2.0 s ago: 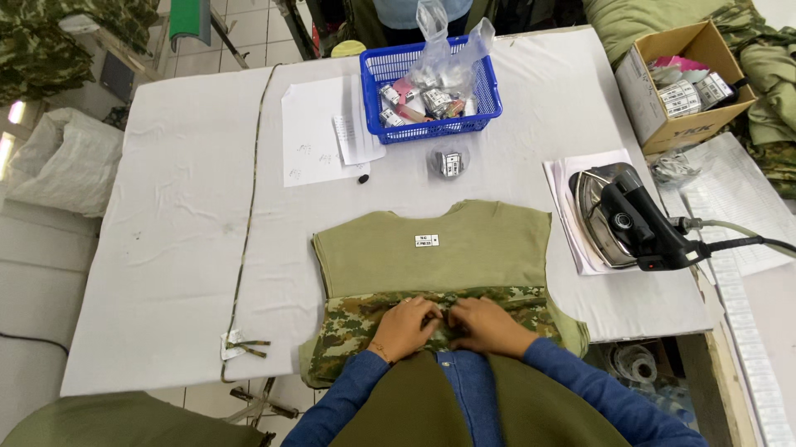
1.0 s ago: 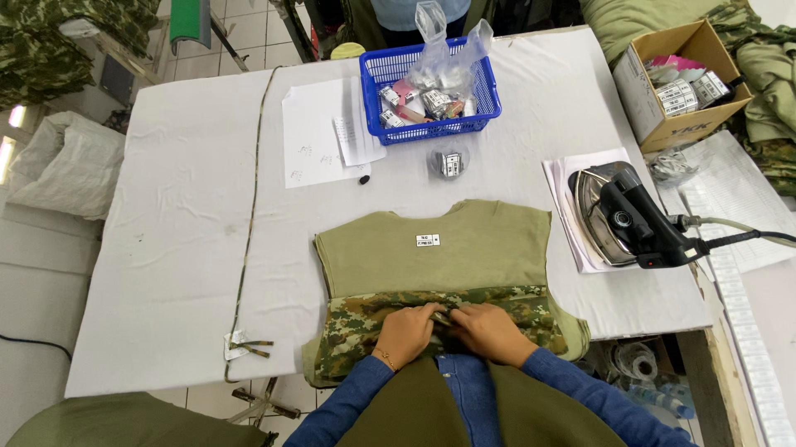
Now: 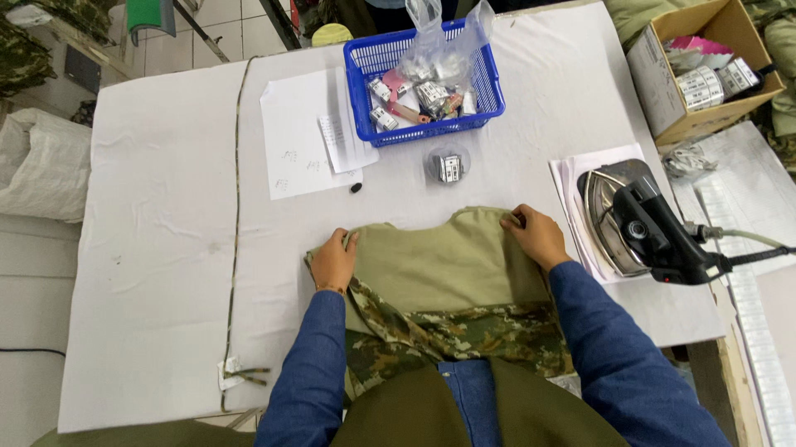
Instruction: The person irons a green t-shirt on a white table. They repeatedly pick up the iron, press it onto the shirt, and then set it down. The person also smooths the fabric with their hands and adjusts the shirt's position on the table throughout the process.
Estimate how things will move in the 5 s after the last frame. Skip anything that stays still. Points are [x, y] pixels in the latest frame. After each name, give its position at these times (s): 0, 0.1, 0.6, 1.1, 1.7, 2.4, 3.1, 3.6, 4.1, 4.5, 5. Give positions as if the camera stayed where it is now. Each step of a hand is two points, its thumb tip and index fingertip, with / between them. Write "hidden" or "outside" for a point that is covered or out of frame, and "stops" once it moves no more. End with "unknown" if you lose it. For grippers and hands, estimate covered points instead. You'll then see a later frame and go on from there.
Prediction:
black steam iron: [641, 230] [641, 230] [641, 230] [641, 230] [641, 230] [641, 230] [641, 230] [641, 230] [641, 230] [633, 218] [468, 240]
small white printed label: hidden hidden hidden hidden hidden [442, 201] [429, 250] stops
left hand: [356, 234]/[351, 239] [352, 233]/[348, 237] [413, 300]/[410, 273] [390, 266]/[374, 237] [370, 248]/[352, 226] [372, 250]/[352, 230] [379, 256]/[359, 234] [419, 257]/[380, 226] [421, 259]/[380, 227] [361, 247]/[335, 229] [321, 252]/[323, 243]
right hand: [507, 225]/[513, 218] [520, 218]/[521, 210] [473, 247]/[474, 233] [442, 283]/[441, 276] [454, 169]/[453, 163] [457, 204]/[456, 195] [436, 250]/[445, 241] [439, 253]/[460, 240] [439, 254]/[460, 243] [624, 187]/[658, 193] [430, 263]/[439, 243]

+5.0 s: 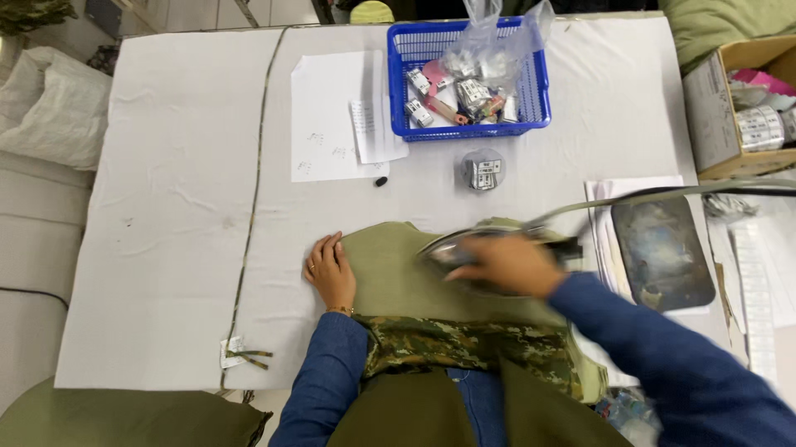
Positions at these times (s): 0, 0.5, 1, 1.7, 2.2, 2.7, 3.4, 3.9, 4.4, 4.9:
black steam iron: [495, 258] [598, 250] [667, 261] stops
green and camouflage shirt panel: hidden hidden [453, 341] [450, 314] [456, 296] [457, 293] [449, 293] stops
small white printed label: hidden hidden hidden hidden hidden hidden hidden [456, 283] [452, 264] [442, 262]
left hand: [338, 246]/[341, 236] [342, 247]/[341, 239] [394, 297]/[390, 282] [357, 313]/[362, 303] [375, 253]/[361, 253] [364, 228]/[363, 230] [388, 252]/[375, 222] [426, 277]/[423, 245] [414, 262]/[396, 233] [432, 267]/[399, 230]
right hand: [454, 278]/[464, 256] [558, 226]/[583, 218] [533, 292]/[538, 264] [538, 324]/[534, 302] [543, 247]/[550, 244] [555, 250]/[558, 240] [496, 168]/[493, 162] [459, 285]/[454, 282] [448, 269]/[453, 253] [454, 264]/[478, 252]

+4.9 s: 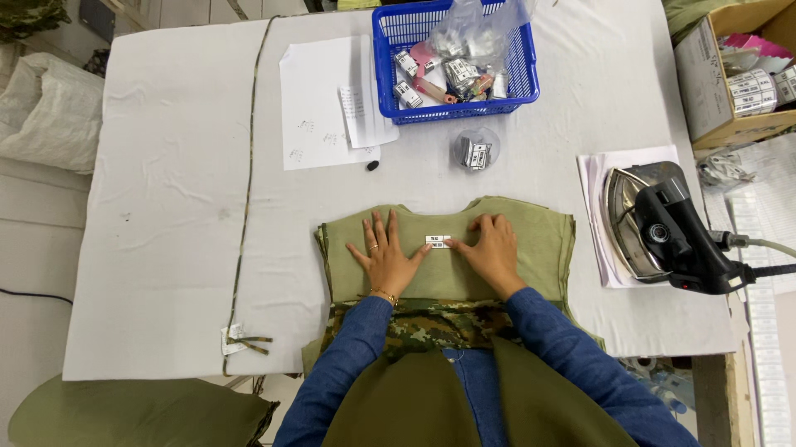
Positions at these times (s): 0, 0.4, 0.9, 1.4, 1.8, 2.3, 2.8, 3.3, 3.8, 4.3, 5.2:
black steam iron: [663, 232] [663, 232] [651, 225] [437, 244] [646, 227] [660, 235] stops
green and camouflage shirt panel: hidden hidden hidden hidden hidden [447, 323] [447, 324] [447, 314] [451, 279] [451, 272] [440, 270]
left hand: [428, 248]/[393, 212] [431, 245]/[395, 210] [357, 233]/[341, 218] [335, 233]/[328, 220] [336, 235]/[329, 222] [419, 299]/[423, 290] [441, 334]/[438, 323] [435, 322]/[431, 302] [367, 233]/[366, 234] [365, 216]/[357, 216] [431, 247]/[425, 219]
right hand: [450, 243]/[473, 231] [453, 244]/[475, 233] [628, 190]/[659, 180] [398, 268]/[406, 234] [622, 185]/[654, 181] [463, 348]/[468, 339] [460, 354]/[468, 347] [466, 292]/[469, 292] [524, 236]/[538, 230] [548, 208]/[545, 207] [483, 160]/[484, 154]

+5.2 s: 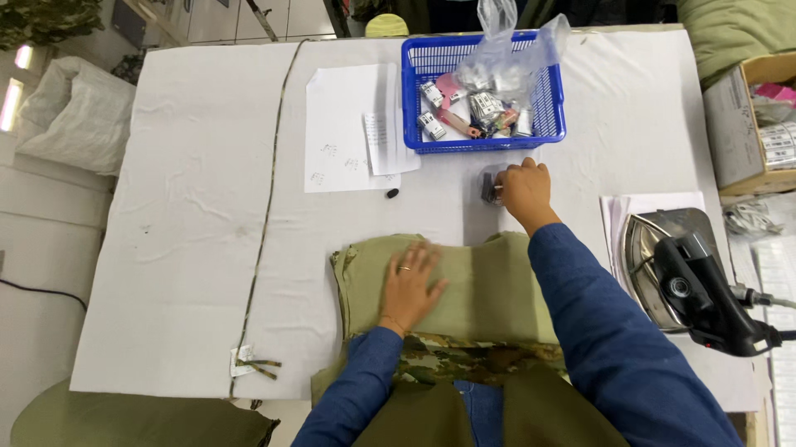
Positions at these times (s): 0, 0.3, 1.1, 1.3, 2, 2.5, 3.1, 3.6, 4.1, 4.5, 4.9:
black steam iron: [683, 283] [683, 283] [683, 283] [683, 283] [666, 272] [459, 277] [686, 278] [686, 285] stops
green and camouflage shirt panel: hidden hidden hidden hidden hidden hidden [452, 355] [457, 354] [456, 348] [464, 312] [457, 320]
small white printed label: hidden [512, 185] [452, 272] [453, 272] [451, 271] [451, 271] [451, 271] [451, 271] [451, 271] [451, 271] hidden
left hand: [446, 280]/[441, 251] [411, 256]/[398, 230] [439, 275]/[403, 243] [439, 276]/[405, 241] [376, 256]/[361, 239] [362, 266]/[351, 255] [445, 372]/[434, 364] [462, 379]/[446, 363] [441, 353]/[442, 345] [398, 310]/[399, 303] [362, 250]/[363, 252]
right hand: [501, 192]/[502, 186] [507, 194]/[515, 183] [457, 275]/[484, 266] [458, 273]/[485, 265] [642, 241]/[678, 229] [421, 295]/[426, 260] [649, 251]/[697, 226] [466, 386]/[471, 382] [485, 326]/[485, 328] [551, 302]/[544, 287] [547, 258]/[554, 256]

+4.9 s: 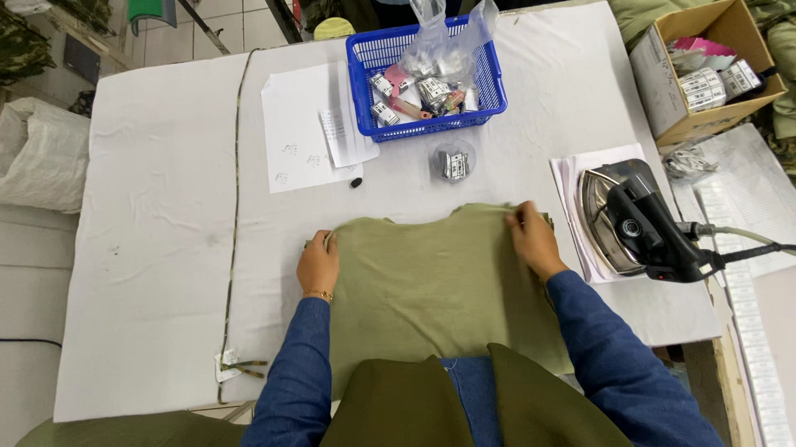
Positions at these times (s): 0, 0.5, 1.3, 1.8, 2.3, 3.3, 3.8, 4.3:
black steam iron: [636, 226] [636, 226] [636, 226] [636, 226] [636, 226] [628, 214] [452, 231] [576, 214]
small white printed label: hidden hidden [467, 163] [424, 246] stops
left hand: [332, 236]/[334, 239] [341, 224]/[324, 204] [396, 253]/[381, 226] [405, 251]/[373, 222] [412, 254]/[376, 220] [357, 239]/[331, 221] [325, 245]/[325, 230] [310, 280]/[300, 266]
right hand: [508, 219]/[515, 217] [496, 178]/[498, 163] [465, 166]/[476, 158] [438, 247]/[460, 237] [438, 247]/[462, 239] [616, 180]/[649, 187] [409, 257]/[417, 231] [548, 184]/[572, 184]

